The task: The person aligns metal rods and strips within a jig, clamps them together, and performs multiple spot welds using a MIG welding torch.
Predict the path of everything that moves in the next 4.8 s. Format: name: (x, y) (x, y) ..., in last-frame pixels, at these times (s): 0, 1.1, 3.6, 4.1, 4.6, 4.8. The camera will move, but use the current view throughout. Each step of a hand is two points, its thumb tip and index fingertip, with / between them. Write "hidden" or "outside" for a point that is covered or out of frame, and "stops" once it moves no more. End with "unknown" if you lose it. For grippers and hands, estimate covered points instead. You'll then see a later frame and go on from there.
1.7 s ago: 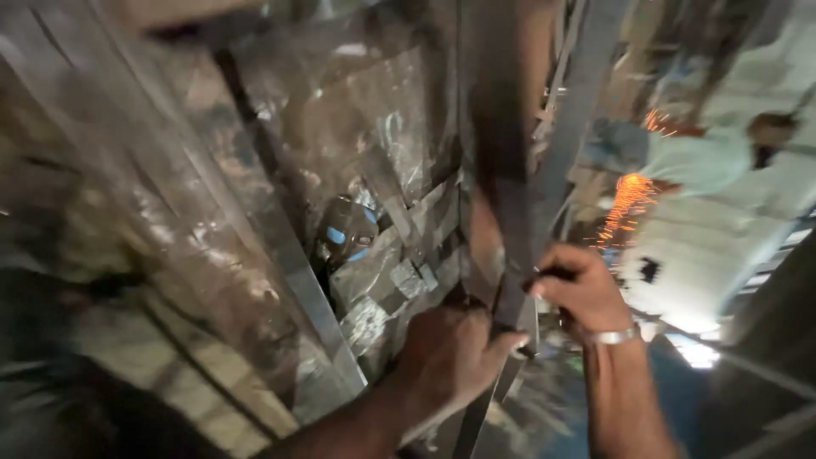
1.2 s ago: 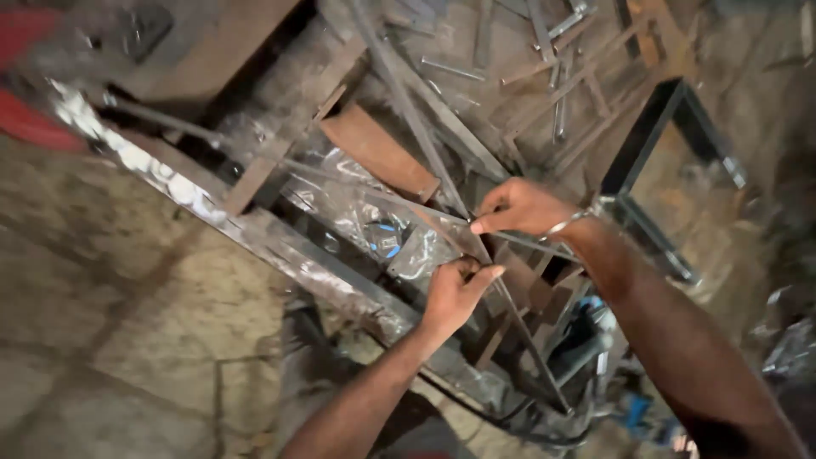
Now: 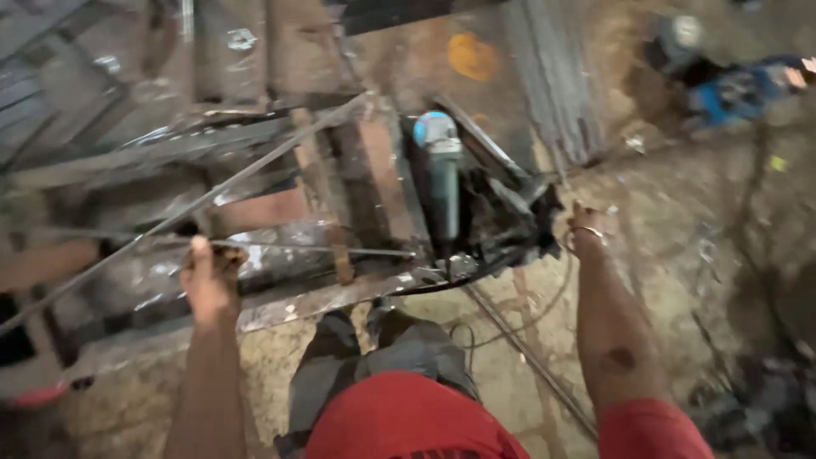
X-shaped crossed metal bars: (143, 238) (154, 237) (144, 242) (108, 272) (141, 277) (136, 272)
MIG welding torch: hidden hidden hidden hidden (336, 289) (264, 282)
left hand: (194, 242)/(211, 247) (205, 237)/(226, 243) (153, 253)/(168, 260) (144, 272)/(177, 281) (186, 275)/(212, 282) (178, 277)/(204, 283)
right hand: (571, 204)/(572, 212) (583, 227)/(566, 235) unknown

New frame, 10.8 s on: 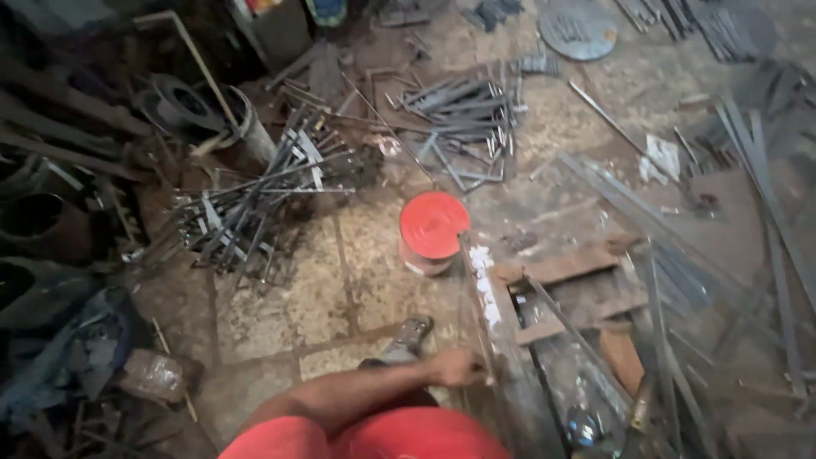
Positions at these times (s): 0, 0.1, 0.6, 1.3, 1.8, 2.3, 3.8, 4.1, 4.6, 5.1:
X-shaped crossed metal bars: (657, 427) (657, 427) (657, 427) (657, 427) (657, 427) (657, 427) outside outside outside outside

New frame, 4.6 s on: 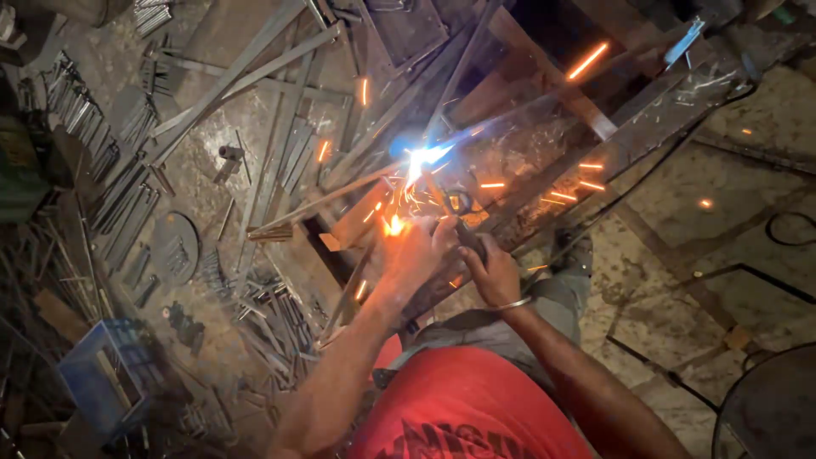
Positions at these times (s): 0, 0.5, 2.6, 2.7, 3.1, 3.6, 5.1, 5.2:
X-shaped crossed metal bars: (418, 157) (410, 159) (378, 63) (378, 46) (381, 14) (389, 19) (401, 44) (401, 47)
MIG welding torch: (464, 232) (458, 229) hidden hidden outside (505, 2) stops
left hand: (453, 220)/(442, 234) (448, 220)/(432, 227) (378, 146)/(357, 132) (382, 140)/(361, 127) (390, 136)/(366, 122) (390, 134)/(370, 123) (385, 136)/(367, 126) (386, 140)/(367, 132)

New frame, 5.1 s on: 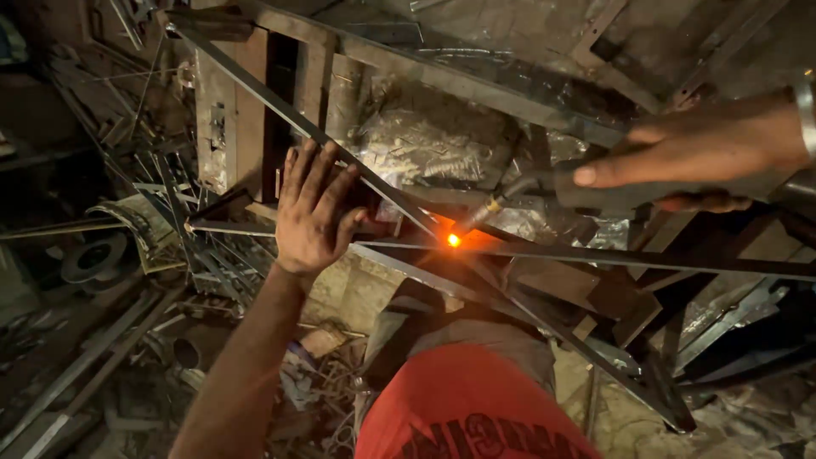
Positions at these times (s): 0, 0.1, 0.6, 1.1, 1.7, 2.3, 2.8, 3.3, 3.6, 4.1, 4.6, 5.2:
X-shaped crossed metal bars: (454, 245) (452, 247) (443, 250) (457, 241) (479, 200) (433, 161) stops
MIG welding torch: (576, 182) (578, 179) (569, 169) (696, 138) outside outside outside hidden hidden hidden hidden hidden
short flat metal strip: hidden hidden hidden hidden hidden hidden outside outside outside outside outside (228, 251)
left hand: (363, 206)/(352, 165) (361, 213)/(347, 171) (357, 221)/(339, 181) (377, 203)/(361, 162) (381, 165)/(361, 128) (366, 214)/(341, 173) (388, 202)/(361, 162) (400, 211)/(375, 170) (277, 147)/(264, 118) outside outside (385, 182)/(403, 153)
right hand: (596, 181)/(632, 152) (596, 175)/(647, 177) (586, 169)/(618, 154) (723, 212)/(776, 145) outside outside outside (692, 260)/(720, 238) (564, 240)/(584, 215) unknown

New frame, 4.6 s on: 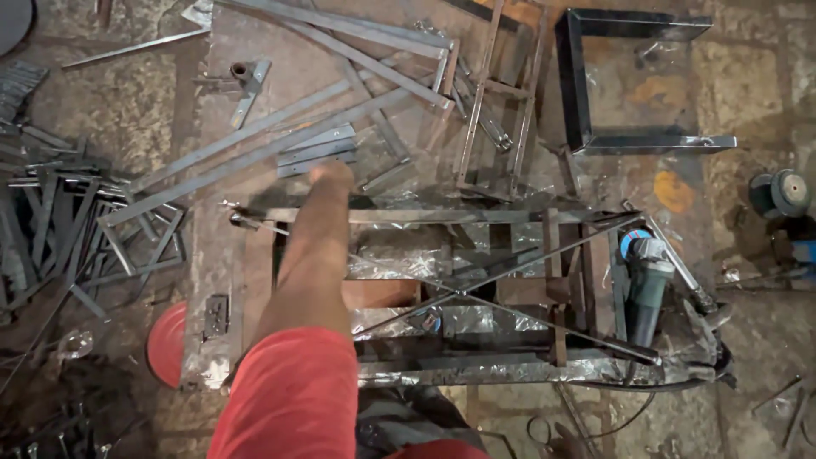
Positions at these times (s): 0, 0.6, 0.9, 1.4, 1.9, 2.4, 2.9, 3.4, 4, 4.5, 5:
short flat metal strip: (312, 166) (413, 374) outside (324, 421) (269, 366) (273, 356) (275, 351) (265, 365) (282, 350) (289, 350) (288, 354)
left hand: (345, 174)/(341, 173) (414, 342)/(419, 320) (372, 425)/(363, 407) (354, 371)/(361, 360) (319, 322)/(321, 313) (321, 322)/(321, 311) (322, 316)/(323, 305) (320, 308)/(322, 304) stops
right hand: (539, 449)/(554, 422) (474, 357)/(495, 306) (422, 406)/(421, 401) (388, 402)/(386, 399) (401, 425)/(394, 421) (384, 418)/(379, 415) (389, 422)/(384, 418) (339, 392)/(339, 388) (326, 370)/(326, 372) stops

